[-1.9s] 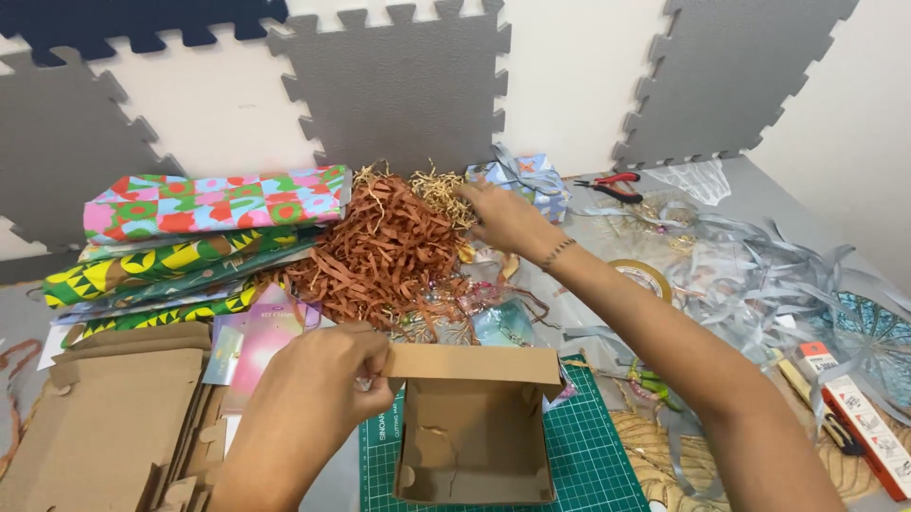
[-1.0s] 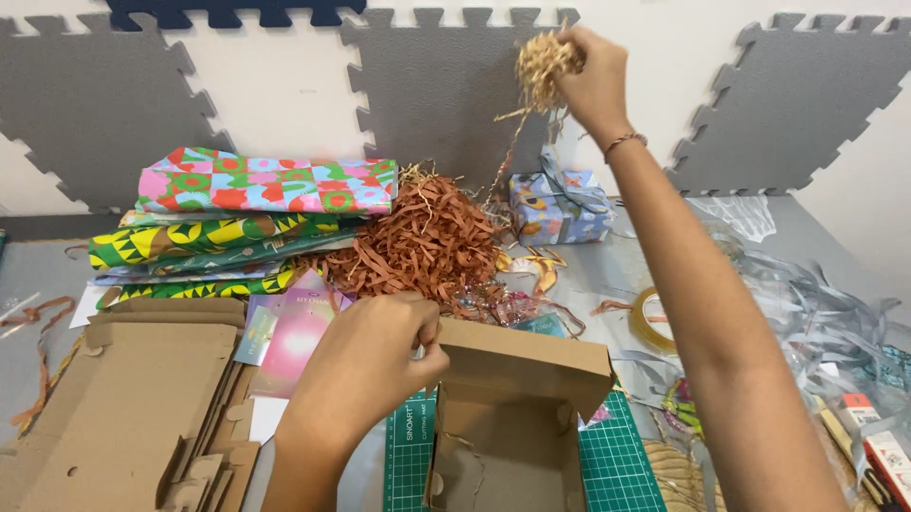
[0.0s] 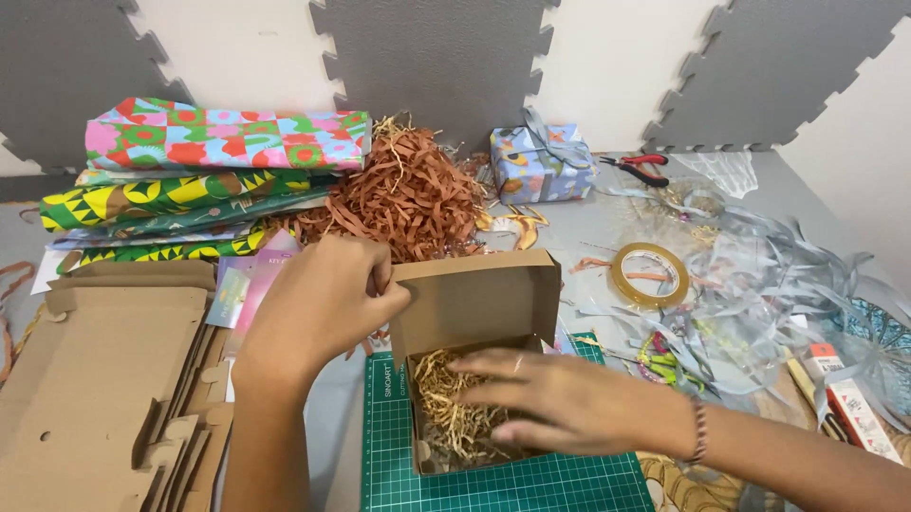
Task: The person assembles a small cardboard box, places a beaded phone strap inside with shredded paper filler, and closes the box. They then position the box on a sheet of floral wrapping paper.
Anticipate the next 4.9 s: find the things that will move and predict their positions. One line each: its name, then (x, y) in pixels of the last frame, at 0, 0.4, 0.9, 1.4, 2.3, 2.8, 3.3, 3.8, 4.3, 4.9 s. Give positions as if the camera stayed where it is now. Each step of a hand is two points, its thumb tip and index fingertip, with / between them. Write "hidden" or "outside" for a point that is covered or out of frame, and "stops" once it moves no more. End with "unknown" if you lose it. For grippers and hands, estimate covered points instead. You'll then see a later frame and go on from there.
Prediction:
small brown cardboard box: (474, 358) (469, 363) (466, 361) (458, 367) (453, 381) (452, 385) (448, 387) (450, 393) (449, 396) (454, 399)
bunch of tan shredded paper: (455, 405) (462, 409) (455, 416) (443, 507) stops
packaged beaded phone strap: (565, 344) (565, 344) (565, 344) (565, 344) (596, 256) (470, 435) (454, 462) (448, 458) (461, 459) (461, 459)
left hand: (382, 294)/(362, 305) (373, 303)/(358, 317) (373, 303)/(359, 315) (351, 315)/(329, 325) (347, 316)/(328, 336) (349, 315)/(332, 334) (348, 314)/(331, 328) (351, 311)/(337, 328) (351, 316)/(334, 330) (352, 319)/(334, 334)
right hand: (500, 436)/(460, 404) (500, 479)/(508, 432) (474, 472)/(481, 434) (553, 256)/(544, 286) (632, 236)/(638, 212) (468, 385)/(452, 368) (454, 435)/(458, 398) (496, 446)/(471, 446) (549, 442)/(545, 407) (497, 456)/(486, 434)

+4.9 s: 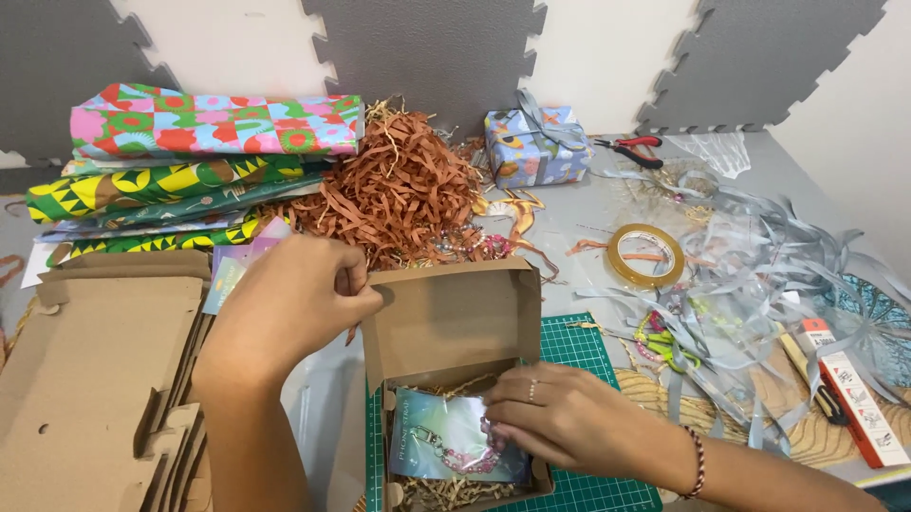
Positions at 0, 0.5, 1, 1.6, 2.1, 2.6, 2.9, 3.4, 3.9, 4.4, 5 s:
small brown cardboard box: (455, 378) (468, 395) (476, 399) (477, 413) stops
left hand: (352, 301)/(334, 316) (376, 307)/(362, 324) (374, 380)/(403, 316) (378, 449)/(429, 401) (418, 497)/(451, 437) (413, 485)/(444, 445) (441, 492)/(443, 439) outside/(447, 440) (399, 423)/(385, 362) (391, 415)/(386, 364) (398, 404)/(377, 353)
right hand: (499, 433)/(487, 414) (534, 309)/(544, 246) (555, 335)/(527, 307) (588, 402)/(535, 394) (565, 462)/(533, 405) (561, 462)/(536, 423) (560, 457)/(537, 421) (565, 485)/(537, 418) (561, 399)/(538, 340) (554, 387)/(523, 354) (546, 368)/(524, 321)

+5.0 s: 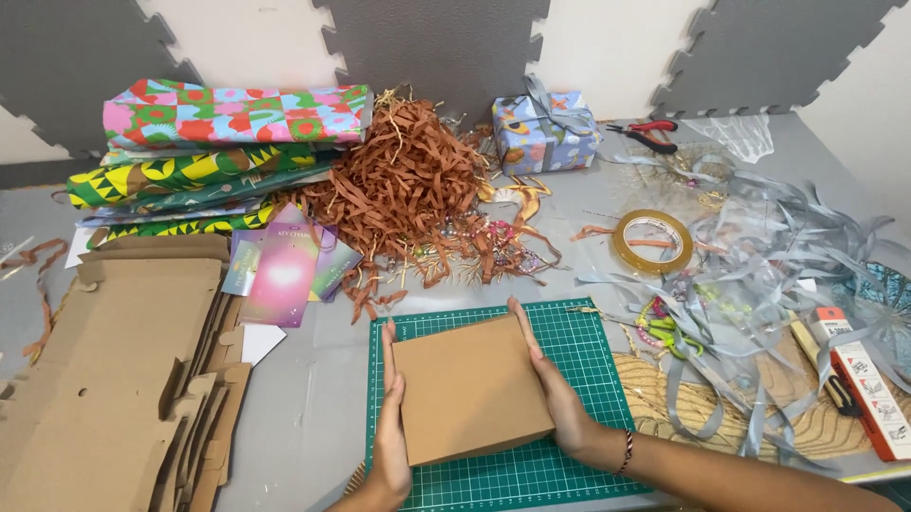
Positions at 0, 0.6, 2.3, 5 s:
small brown cardboard box: (470, 388) (482, 381) (633, 310) hidden
floral wrapping paper sheet: (236, 114) (236, 114) (294, 111) (409, 389)
left hand: (394, 373)/(378, 328) (409, 360)/(399, 317) outside (483, 487)/(518, 475)
right hand: (535, 343)/(520, 300) (542, 347)/(530, 312) (672, 408)/(718, 312) unknown

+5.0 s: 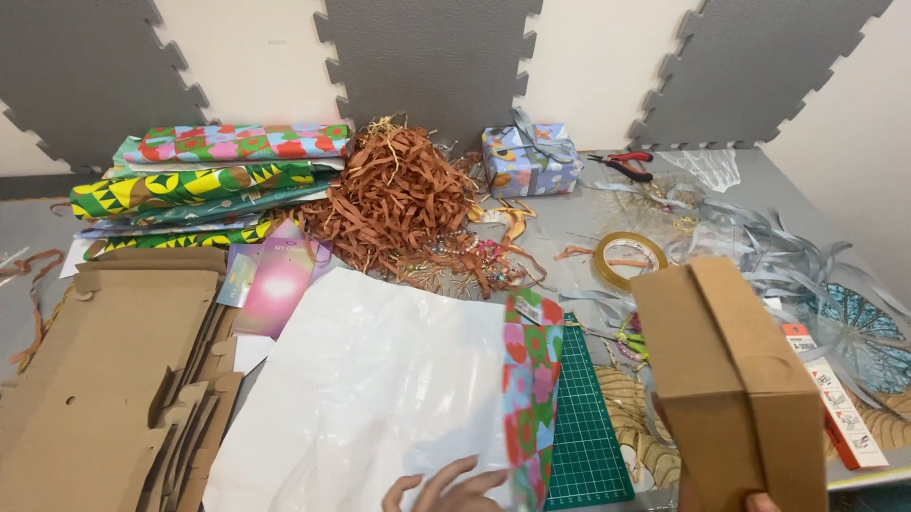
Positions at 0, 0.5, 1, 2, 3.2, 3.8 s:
small brown cardboard box: hidden (554, 405) (485, 402) (461, 424) hidden hidden
floral wrapping paper sheet: (399, 398) (412, 404) (422, 408) (435, 408) (482, 395) (496, 398)

